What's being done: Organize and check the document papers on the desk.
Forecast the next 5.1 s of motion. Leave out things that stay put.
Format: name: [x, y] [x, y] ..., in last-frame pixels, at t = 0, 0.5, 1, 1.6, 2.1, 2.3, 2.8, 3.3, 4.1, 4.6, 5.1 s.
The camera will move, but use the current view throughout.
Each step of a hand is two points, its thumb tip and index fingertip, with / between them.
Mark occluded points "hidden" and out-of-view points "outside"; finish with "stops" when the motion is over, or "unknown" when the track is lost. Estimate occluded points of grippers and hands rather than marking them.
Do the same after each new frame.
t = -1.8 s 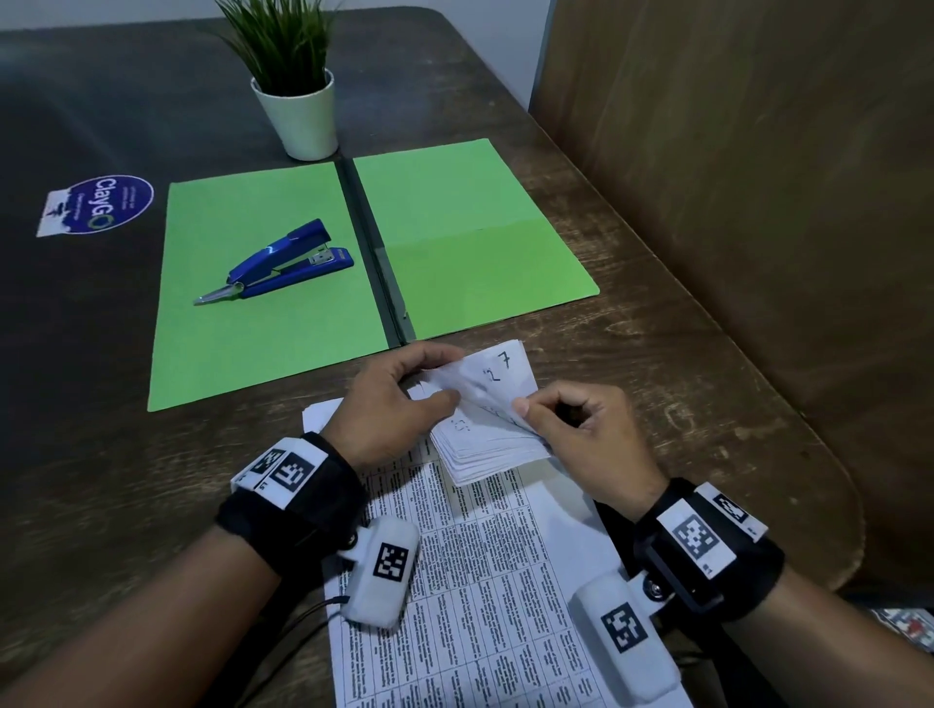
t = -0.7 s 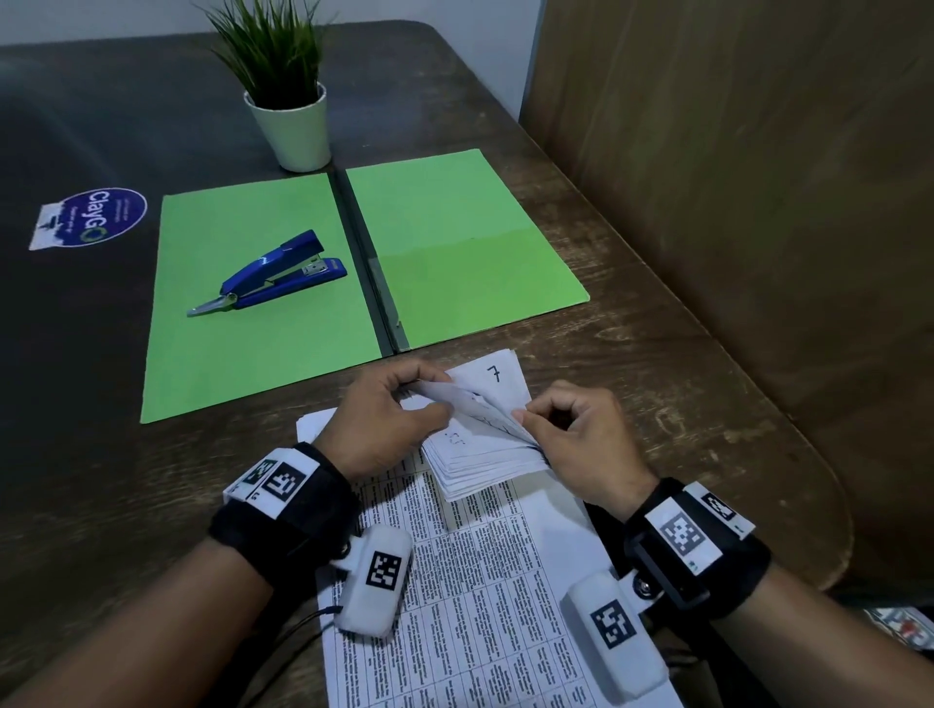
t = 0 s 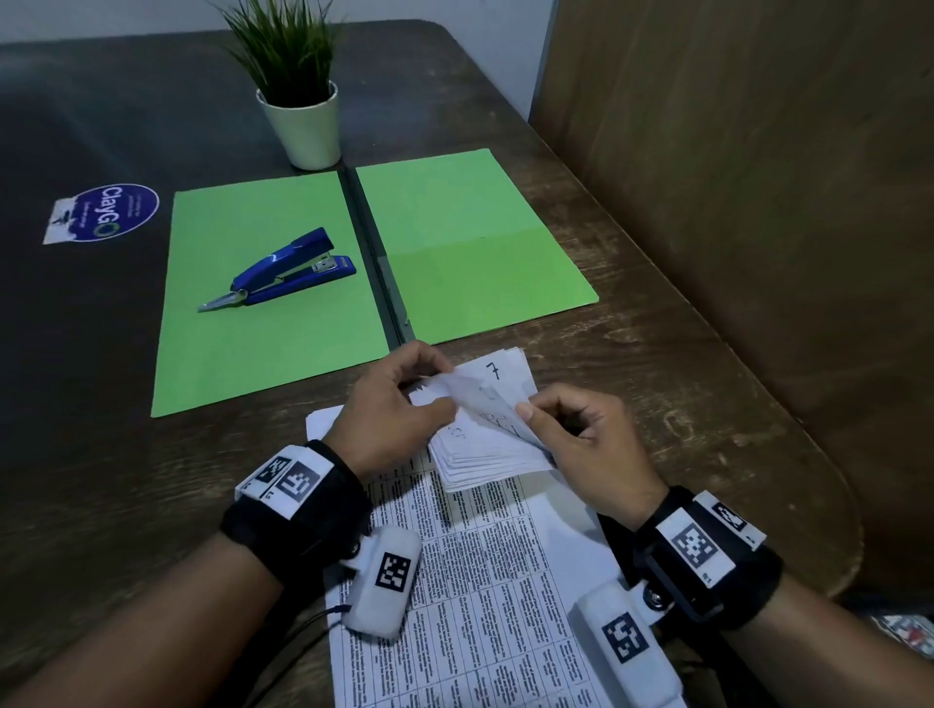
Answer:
stack of printed numbered papers: [480, 562] [476, 559] [478, 558] [478, 557] [478, 558] [478, 561] [478, 557] [478, 558] [477, 556] [471, 551] [452, 541]
printed sheet numbered 1: hidden hidden hidden hidden hidden hidden hidden [498, 380] [501, 378] [504, 377] [529, 401]
left hand: [449, 403]/[453, 384] [458, 411]/[466, 400] [454, 410]/[467, 400] [449, 408]/[467, 376] [459, 411]/[466, 399] [454, 413]/[466, 404] [455, 405]/[468, 363] [459, 410]/[462, 402] [454, 415]/[465, 401] [455, 408]/[459, 405] [447, 405]/[432, 407]
right hand: [520, 403]/[526, 435] [522, 412]/[538, 420] [522, 409]/[524, 423] [511, 417]/[508, 415] [517, 413]/[536, 415] [526, 409]/[533, 420] [527, 411]/[521, 417] [519, 402]/[530, 412] [523, 414]/[519, 410] [539, 394]/[538, 417] [557, 382]/[555, 407]

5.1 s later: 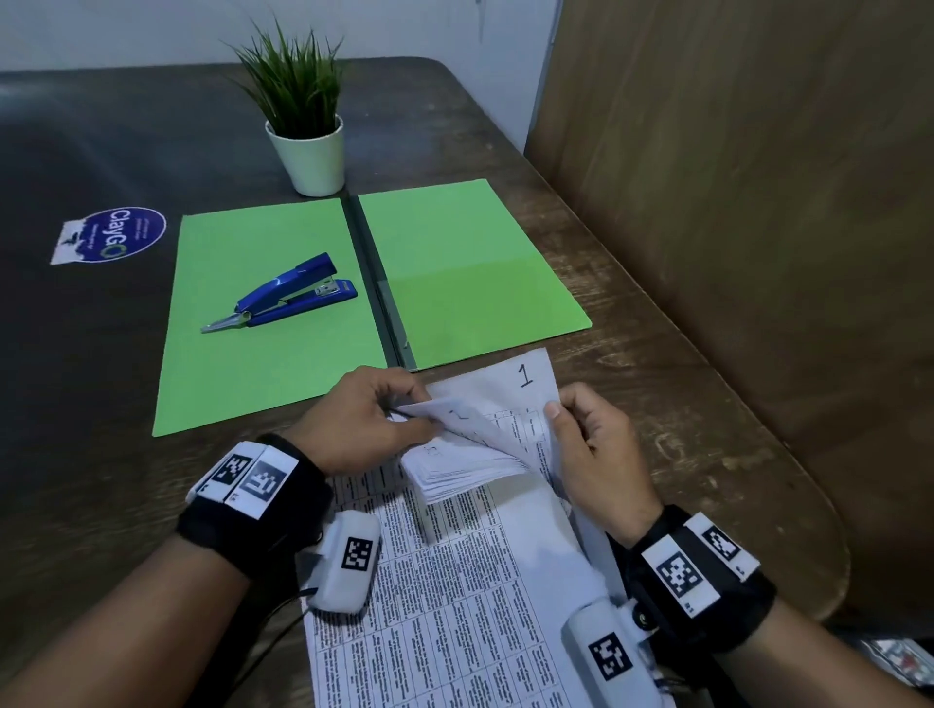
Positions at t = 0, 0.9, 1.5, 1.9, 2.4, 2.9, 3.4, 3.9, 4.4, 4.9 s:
stack of printed numbered papers: [450, 562] [388, 567] [413, 555] [422, 541] [415, 540] stops
printed sheet numbered 1: [525, 423] [465, 449] [523, 426] [638, 279] [540, 328] [552, 325] [539, 380] stops
printed sheet numbered 2: hidden [383, 412] [399, 394] [399, 392] [403, 394] [399, 393] [401, 395] [400, 393] [400, 396] [392, 400]
left hand: [446, 426]/[431, 428] [385, 421]/[380, 423] [385, 406]/[383, 420] [376, 415]/[379, 416] [377, 416]/[374, 403] [377, 420]/[378, 399] [382, 417]/[359, 389] [379, 418]/[393, 368] [379, 417]/[396, 372] [379, 416]/[382, 383]
right hand: [552, 404]/[551, 429] [532, 386]/[553, 429] [600, 393]/[620, 408] [703, 176]/[708, 205] [519, 373]/[519, 378] [511, 366]/[513, 359] [482, 358]/[497, 367] [430, 384]/[444, 374] [413, 408]/[435, 383] [413, 404]/[421, 421]

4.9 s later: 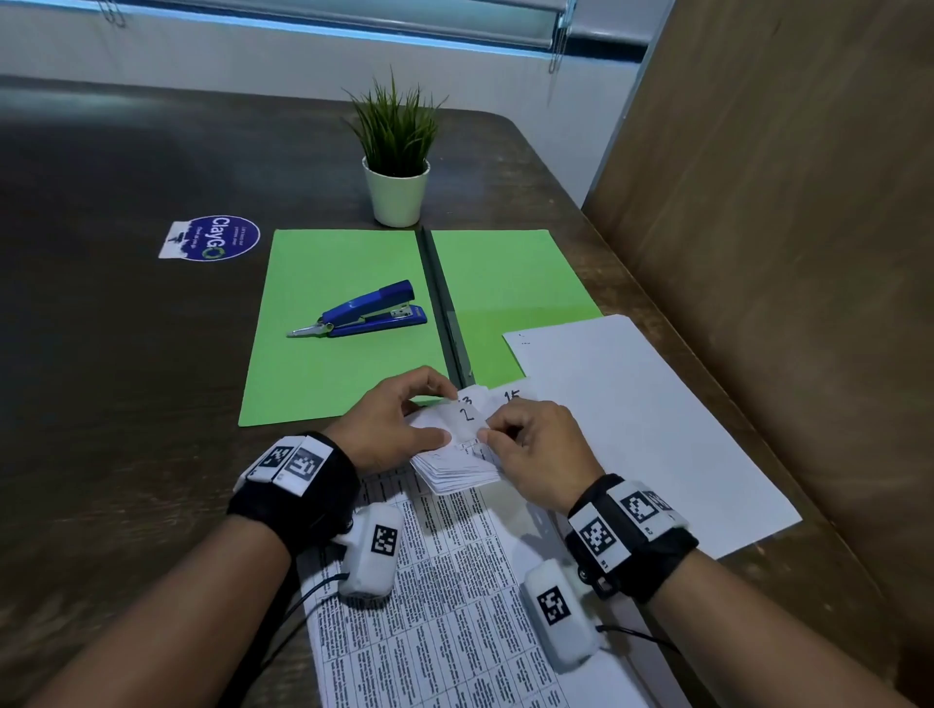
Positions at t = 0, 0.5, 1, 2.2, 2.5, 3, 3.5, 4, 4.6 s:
printed sheet numbered 2: [464, 423] [475, 419] [552, 485] [644, 409] [653, 410] [647, 426] [653, 432] stops
left hand: [446, 437]/[454, 406] [450, 439]/[438, 446] [452, 444]/[434, 446] [441, 419]/[451, 405] [444, 415]/[467, 399] [450, 428]/[472, 404] [455, 426]/[475, 399] [472, 415]/[480, 398] [469, 425]/[474, 416]
right hand: [480, 430]/[489, 447] [494, 426]/[537, 452] [543, 431]/[590, 448] [570, 407]/[574, 403] [536, 396]/[549, 401] [577, 422]/[587, 405] [530, 442]/[540, 413] [515, 478]/[520, 422] [531, 441]/[526, 431]

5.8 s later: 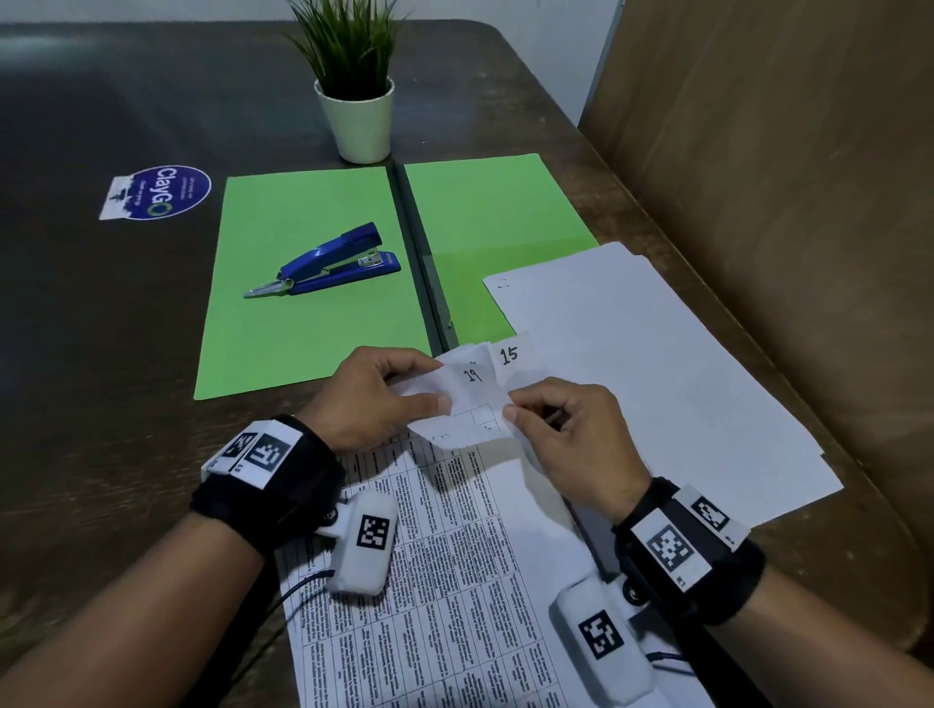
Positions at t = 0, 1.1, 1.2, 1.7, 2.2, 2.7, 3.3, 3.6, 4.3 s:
left hand: [449, 402]/[448, 383] [439, 362]/[418, 407] [437, 358]/[418, 410] [455, 406]/[456, 384] [452, 405]/[454, 370] [461, 396]/[454, 389] [452, 402]/[441, 395] [444, 354]/[441, 402] [448, 380]/[448, 396]
right hand: [511, 410]/[505, 412] [516, 373]/[512, 419] [514, 383]/[510, 418] [507, 411]/[517, 430] [506, 410]/[511, 405] [506, 391]/[514, 416] [505, 410]/[508, 432] [506, 400]/[504, 388] [496, 411]/[496, 408]

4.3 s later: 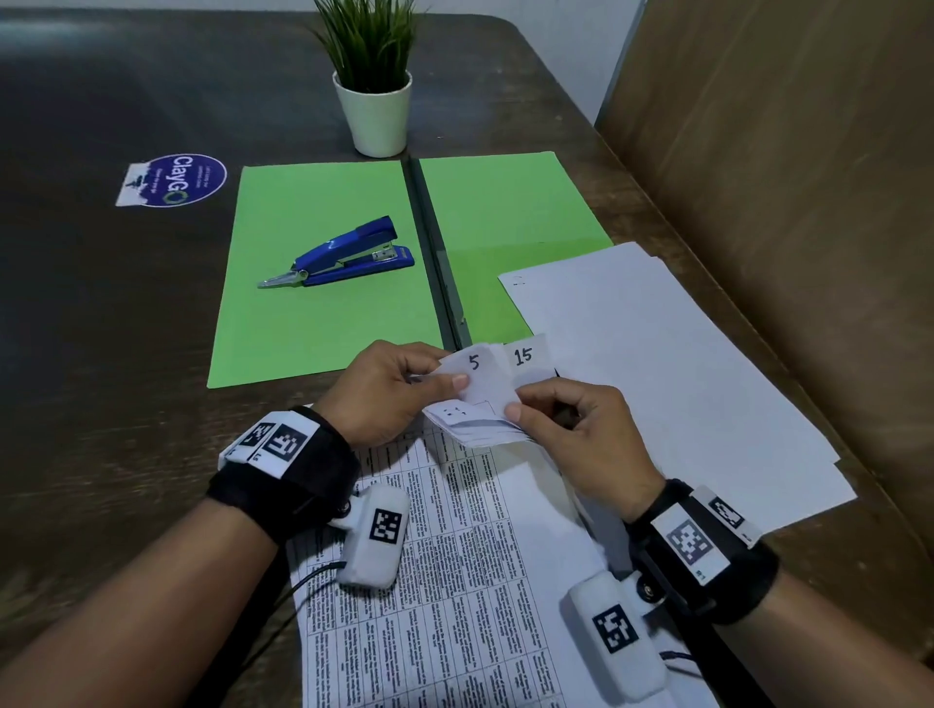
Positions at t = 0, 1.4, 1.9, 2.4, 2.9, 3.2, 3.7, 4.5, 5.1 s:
left hand: [462, 377]/[461, 393] [467, 393]/[464, 355] [457, 346]/[469, 395] [462, 398]/[469, 378] [463, 360]/[461, 396] [466, 401]/[470, 357] [471, 401]/[470, 353] [468, 402]/[463, 357] [465, 406]/[453, 400]
right hand: [509, 409]/[509, 406] [503, 422]/[508, 414] [507, 408]/[508, 424] [504, 393]/[503, 363] [510, 389]/[515, 371] [506, 407]/[511, 389] [509, 409]/[513, 407] [502, 413]/[518, 405] [503, 413]/[521, 420]

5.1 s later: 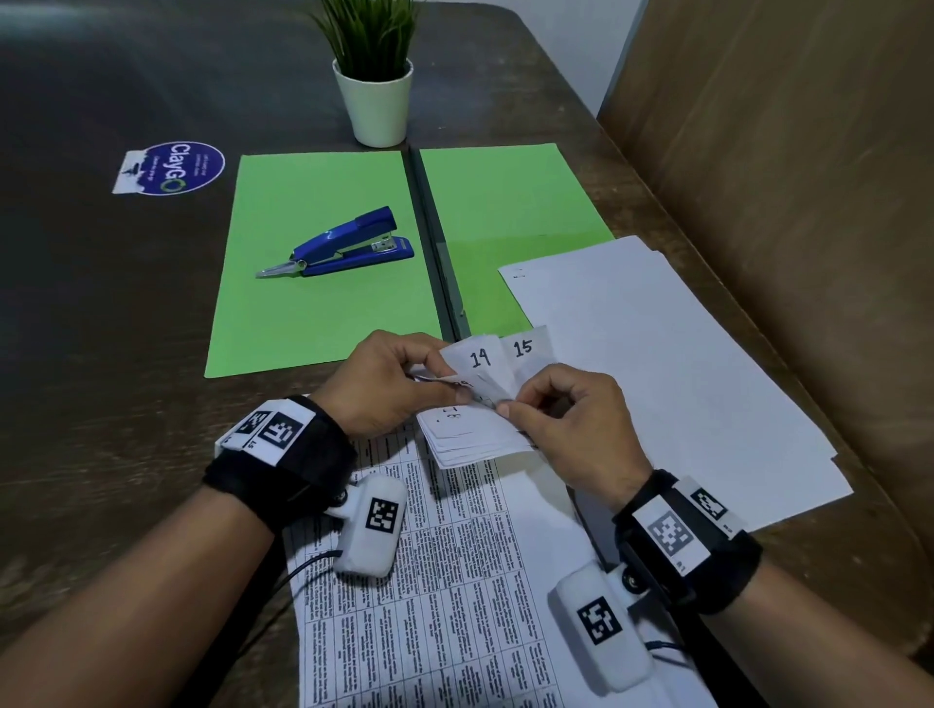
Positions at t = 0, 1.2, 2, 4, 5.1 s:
stack of printed numbered papers: [463, 531] [460, 536] [449, 526] [449, 523] [442, 524]
printed sheet numbered 3: hidden [478, 371] hidden [723, 223] [700, 434]
left hand: [464, 398]/[451, 392] [460, 370]/[463, 376] [459, 381]/[461, 384] [455, 364]/[431, 393] [438, 377]/[439, 371]
right hand: [501, 405]/[520, 413] [502, 394]/[516, 410] [500, 387]/[491, 386] [691, 132]/[743, 181] [486, 397]/[492, 387]

